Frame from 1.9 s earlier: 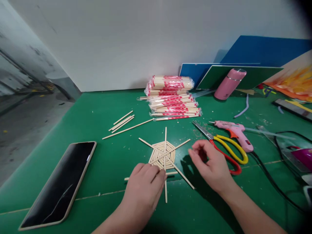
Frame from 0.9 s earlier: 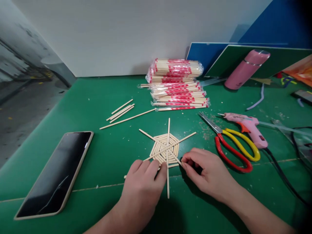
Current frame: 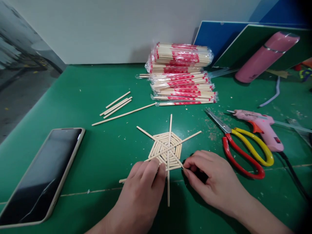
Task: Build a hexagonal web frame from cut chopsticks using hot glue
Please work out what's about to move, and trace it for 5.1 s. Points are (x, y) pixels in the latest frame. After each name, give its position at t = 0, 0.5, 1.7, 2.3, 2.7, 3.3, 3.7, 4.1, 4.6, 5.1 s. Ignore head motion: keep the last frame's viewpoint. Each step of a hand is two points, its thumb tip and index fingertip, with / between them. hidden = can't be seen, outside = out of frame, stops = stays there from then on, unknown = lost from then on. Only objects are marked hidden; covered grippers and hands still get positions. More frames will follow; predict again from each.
red and yellow scissors: (236, 142) (236, 142) (236, 142) (236, 142) (236, 142) (236, 142) (234, 138) (246, 155) (208, 171) (200, 175)
long wooden chopstick: (168, 168) (168, 168) (158, 170) (154, 170) (153, 171) (163, 167) (160, 164) (160, 153) (156, 148) (164, 157)
left hand: (161, 170)/(164, 170) (163, 170)/(165, 170) (166, 172)/(166, 173) (164, 172)/(167, 172) (163, 172)/(165, 174) (160, 171)/(165, 170) (156, 167)/(162, 166) (158, 156)/(160, 161) (155, 149)/(156, 151) (165, 161)/(165, 162)
right hand: (189, 171)/(187, 173) (189, 171)/(187, 173) (188, 171)/(187, 172) (188, 170)/(187, 172) (195, 166)/(193, 170) (267, 135)/(271, 131) (243, 141)/(245, 144) (253, 163)/(243, 145) (211, 205)/(208, 161) (203, 216)/(201, 172)

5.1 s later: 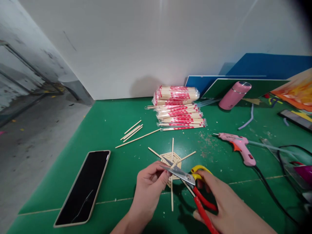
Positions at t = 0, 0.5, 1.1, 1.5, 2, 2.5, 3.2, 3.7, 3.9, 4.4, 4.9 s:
red and yellow scissors: (194, 182) (197, 185) (199, 185) (203, 185) (200, 187) (198, 186) (199, 189) (198, 189) (199, 190) (198, 187) (199, 190)
long wooden chopstick: (171, 168) (175, 171) (179, 175) (186, 173) (180, 175) (178, 171) (180, 176) stops
left hand: (172, 171)/(172, 172) (174, 175)/(176, 179) (177, 180)/(182, 181) (183, 176)/(188, 177) (179, 181)/(182, 181) (174, 177)/(179, 181) (175, 180)/(182, 184) (177, 183)/(182, 186) (178, 182)/(182, 186) (174, 181)/(182, 185) (180, 182)/(181, 185)
right hand: (197, 209)/(195, 180) (197, 210)/(198, 191) (197, 202)/(197, 188) (202, 199)/(200, 185) (199, 209)/(199, 186) (199, 203)/(199, 192) (197, 203)/(199, 196) (196, 209)/(196, 183) (197, 205)/(199, 197) (197, 208)/(196, 182) (196, 206)/(201, 200)

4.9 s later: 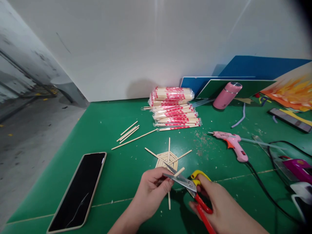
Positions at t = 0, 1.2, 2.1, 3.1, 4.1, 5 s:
right hand: (192, 203)/(197, 197) (192, 203)/(194, 192) (191, 201)/(193, 186) (194, 199)/(195, 190) (193, 203)/(195, 186) (195, 200)/(198, 192)

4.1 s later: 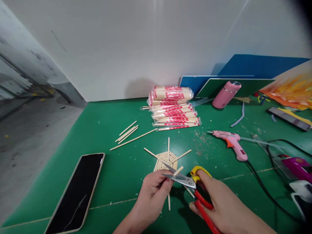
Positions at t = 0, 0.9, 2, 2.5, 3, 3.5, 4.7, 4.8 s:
left hand: (174, 179)/(178, 187) (176, 179)/(178, 188) (171, 179)/(175, 188) (171, 178)/(175, 187) (177, 182)/(178, 189) (178, 180)/(179, 190) (178, 183)/(179, 193) (177, 181)/(177, 190)
right hand: (192, 204)/(195, 187) (195, 200)/(198, 193) (196, 202)/(196, 193) (191, 205)/(194, 186) (195, 208)/(198, 190) (198, 202)/(198, 195) (200, 202)/(200, 194) (198, 200)/(199, 191)

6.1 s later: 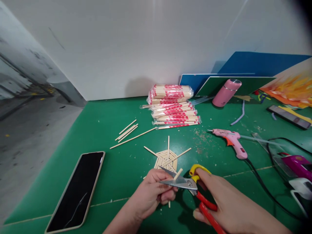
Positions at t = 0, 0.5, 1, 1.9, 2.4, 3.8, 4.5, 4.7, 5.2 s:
red and yellow scissors: (195, 185) (196, 188) (196, 186) (189, 179) (190, 177) (215, 153) stops
long wooden chopstick: (175, 179) (176, 179) (177, 177) hidden hidden (120, 167) (132, 166) stops
short chopstick piece: hidden hidden hidden hidden hidden (158, 148) (170, 159) (170, 164) (171, 176)
left hand: (175, 182)/(175, 193) (176, 182)/(177, 194) (178, 183)/(178, 187) (183, 164)/(178, 179) (181, 157)/(176, 176) (148, 159)/(148, 161) (160, 183)/(165, 177) (160, 178)/(164, 174) (165, 185)/(172, 181)
right hand: (198, 212)/(200, 192) (199, 206)/(200, 198) (200, 205)/(198, 196) (187, 190)/(193, 172) (190, 184)/(193, 174) (175, 148)/(171, 143) (172, 156)/(168, 156) (179, 177)/(174, 177) (176, 176)/(169, 171)

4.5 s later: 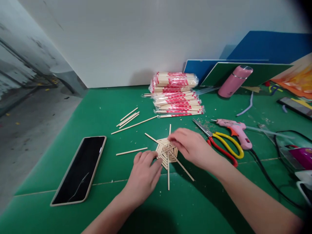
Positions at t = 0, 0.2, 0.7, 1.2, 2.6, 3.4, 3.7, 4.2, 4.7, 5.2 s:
pink hot glue gun: (235, 129) (235, 129) (235, 129) (235, 129) (235, 129) (235, 129) (235, 128) (263, 120) (216, 143) (207, 169)
hexagonal chopstick web frame: (167, 152) (168, 149) (168, 146) (168, 145) (169, 146) stops
short chopstick piece: (170, 144) (170, 149) (171, 161) (173, 160) (173, 160) (175, 169) (173, 167) (173, 169) stops
left hand: (160, 167)/(164, 162) (160, 162)/(164, 160) (165, 169)/(171, 166) (167, 170)/(172, 165) (167, 173)/(173, 163) (170, 176)/(175, 168) (176, 184)/(179, 171) (173, 185)/(180, 177) (171, 177)/(174, 174) (169, 181)/(172, 176)
right hand: (172, 141)/(168, 141) (178, 162)/(173, 163) (175, 161)/(169, 157) (180, 162)/(177, 159) (181, 162)/(177, 160) (229, 130)/(232, 127) (239, 134)/(247, 133) (256, 130)/(253, 132) (215, 162)/(212, 161) (208, 185)/(201, 169)

